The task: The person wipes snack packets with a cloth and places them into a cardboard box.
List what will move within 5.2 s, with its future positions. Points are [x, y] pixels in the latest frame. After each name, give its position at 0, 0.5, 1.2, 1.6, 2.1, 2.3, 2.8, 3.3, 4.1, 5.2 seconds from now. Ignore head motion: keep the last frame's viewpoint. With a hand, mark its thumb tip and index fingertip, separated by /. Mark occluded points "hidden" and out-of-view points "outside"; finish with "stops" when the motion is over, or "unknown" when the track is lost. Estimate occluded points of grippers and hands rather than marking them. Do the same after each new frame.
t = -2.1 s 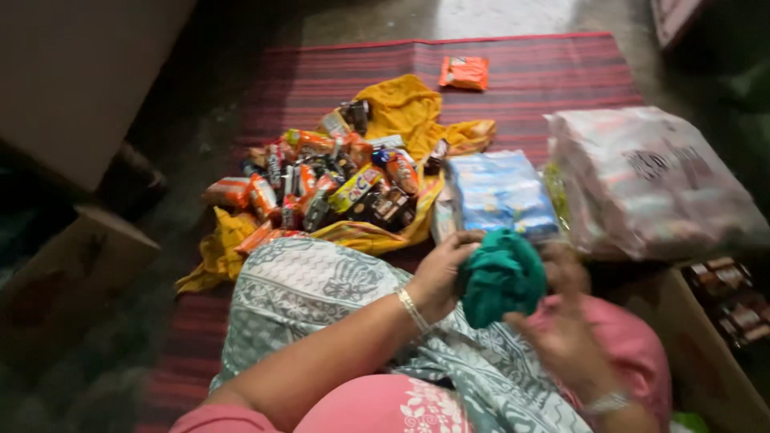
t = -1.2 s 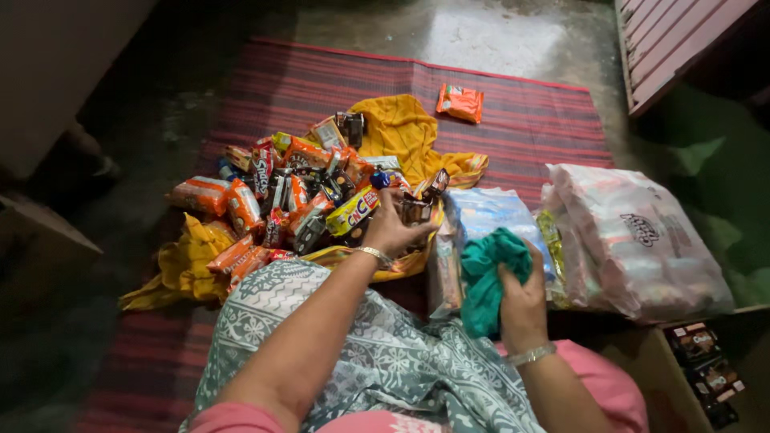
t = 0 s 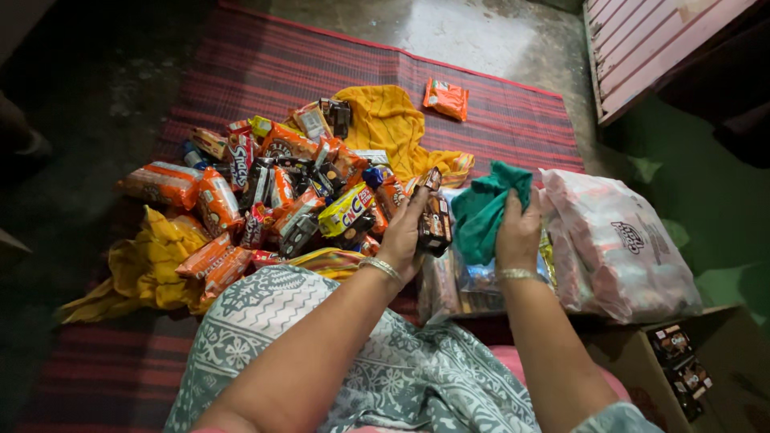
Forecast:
green cloth: [486, 210] [426, 263] [434, 251] [466, 216] [447, 245] [457, 239] [439, 278] [418, 318] [593, 354] [544, 315]
dark brown biscuit packet: [434, 223] [414, 205] [417, 206] [429, 221] [408, 213] [423, 220] [429, 231] [466, 285] [730, 416] hidden
left hand: [425, 193]/[438, 193] [393, 177]/[424, 186] [402, 174]/[409, 172] [426, 193]/[441, 173] [395, 189]/[417, 186] [410, 191]/[435, 182] [410, 212]/[438, 231] [440, 248]/[446, 266] [606, 360]/[644, 333] [550, 317]/[561, 274]
right hand: [506, 191]/[511, 185] [437, 286]/[433, 254] [431, 265]/[448, 240] [468, 225]/[471, 203] [462, 244]/[456, 228] [477, 225]/[459, 213] [450, 241]/[443, 243] [458, 317]/[485, 250] [677, 400]/[731, 410] [633, 350]/[697, 329]

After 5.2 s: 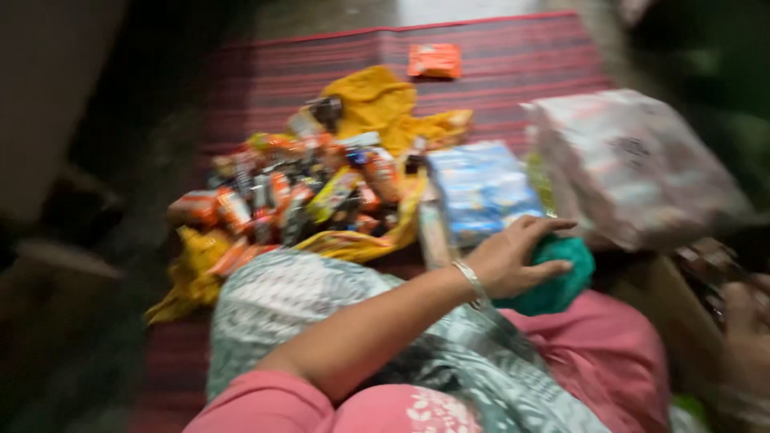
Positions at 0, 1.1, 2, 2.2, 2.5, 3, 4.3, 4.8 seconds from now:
green cloth: [553, 272] [519, 239] [459, 229] [460, 219] [429, 195] [444, 210] [441, 204] [437, 247]
dark brown biscuit packet: [415, 156] [452, 150] [459, 188] [446, 186] [429, 183] [404, 179] [423, 201] [427, 189]
left hand: [558, 273]/[567, 224] [452, 163]/[460, 152] [447, 188]/[447, 161] [442, 190]/[462, 168] [423, 179]/[456, 175] [373, 164]/[403, 149] [403, 171]/[419, 168] [404, 182]/[429, 181]
right hand: [675, 294]/[761, 255] [517, 250]/[522, 218] [470, 231]/[476, 192] [461, 228]/[466, 189] [439, 200]/[430, 173] [451, 208]/[455, 178] [455, 179]/[430, 176] [455, 209]/[438, 219]

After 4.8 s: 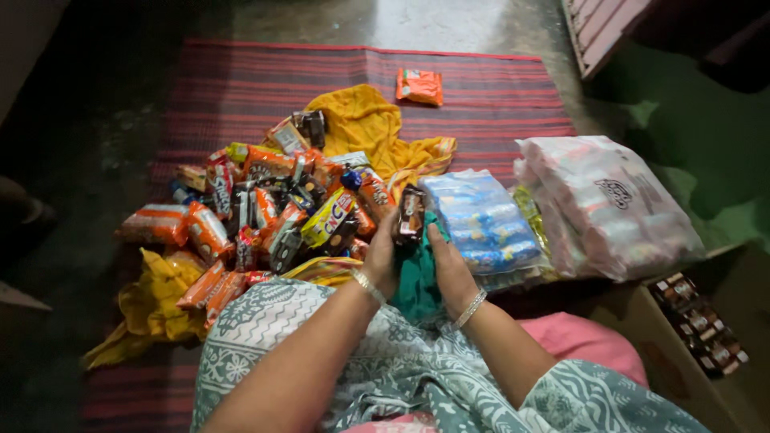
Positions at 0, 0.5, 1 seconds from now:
green cloth: [417, 274] [469, 302] [653, 354]
dark brown biscuit packet: [410, 214] [501, 251] outside
left hand: [390, 206]/[415, 207] [479, 241]/[480, 232] [682, 345]/[675, 312]
right hand: [438, 236]/[418, 244] [501, 262]/[530, 228] outside

